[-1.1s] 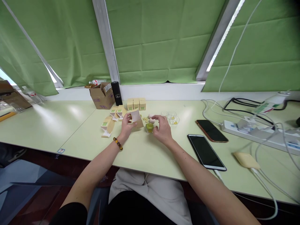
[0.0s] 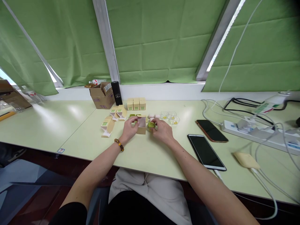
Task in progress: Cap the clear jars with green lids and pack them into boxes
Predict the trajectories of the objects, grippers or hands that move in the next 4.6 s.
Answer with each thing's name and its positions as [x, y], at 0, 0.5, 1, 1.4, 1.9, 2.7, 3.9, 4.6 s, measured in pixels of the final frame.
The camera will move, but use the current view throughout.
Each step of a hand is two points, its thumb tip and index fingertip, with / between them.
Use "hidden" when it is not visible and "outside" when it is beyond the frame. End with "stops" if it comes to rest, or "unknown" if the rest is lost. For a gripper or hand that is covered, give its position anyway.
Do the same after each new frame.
small yellow paper box: [142, 128] [146, 132] stops
clear jar with green lid: [151, 126] [148, 118] [151, 120] [148, 124] [146, 128] [146, 129] [146, 129] hidden
left hand: [139, 122]/[141, 119] [144, 125]/[146, 120] [140, 126]/[145, 118] [139, 128]/[145, 118] [139, 128]/[145, 118] [139, 128]/[145, 118] [143, 125]/[140, 120] [144, 127]/[143, 123]
right hand: [153, 128]/[152, 123] [150, 123]/[154, 117] [152, 122]/[153, 117] [150, 128]/[149, 122] [149, 125]/[147, 127] [148, 127]/[145, 129] [151, 126]/[152, 120] [149, 126]/[149, 122]

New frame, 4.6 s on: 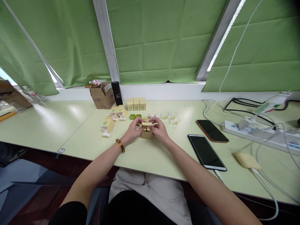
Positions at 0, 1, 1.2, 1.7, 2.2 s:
left hand: [144, 127]/[144, 123] [141, 124]/[142, 121] [142, 126]/[143, 124] [142, 128]/[143, 128] [142, 127]/[141, 131]
right hand: [149, 126]/[150, 122] [148, 125]/[148, 123] [148, 126]/[148, 125] [149, 127]/[148, 128] [149, 130]/[149, 131]

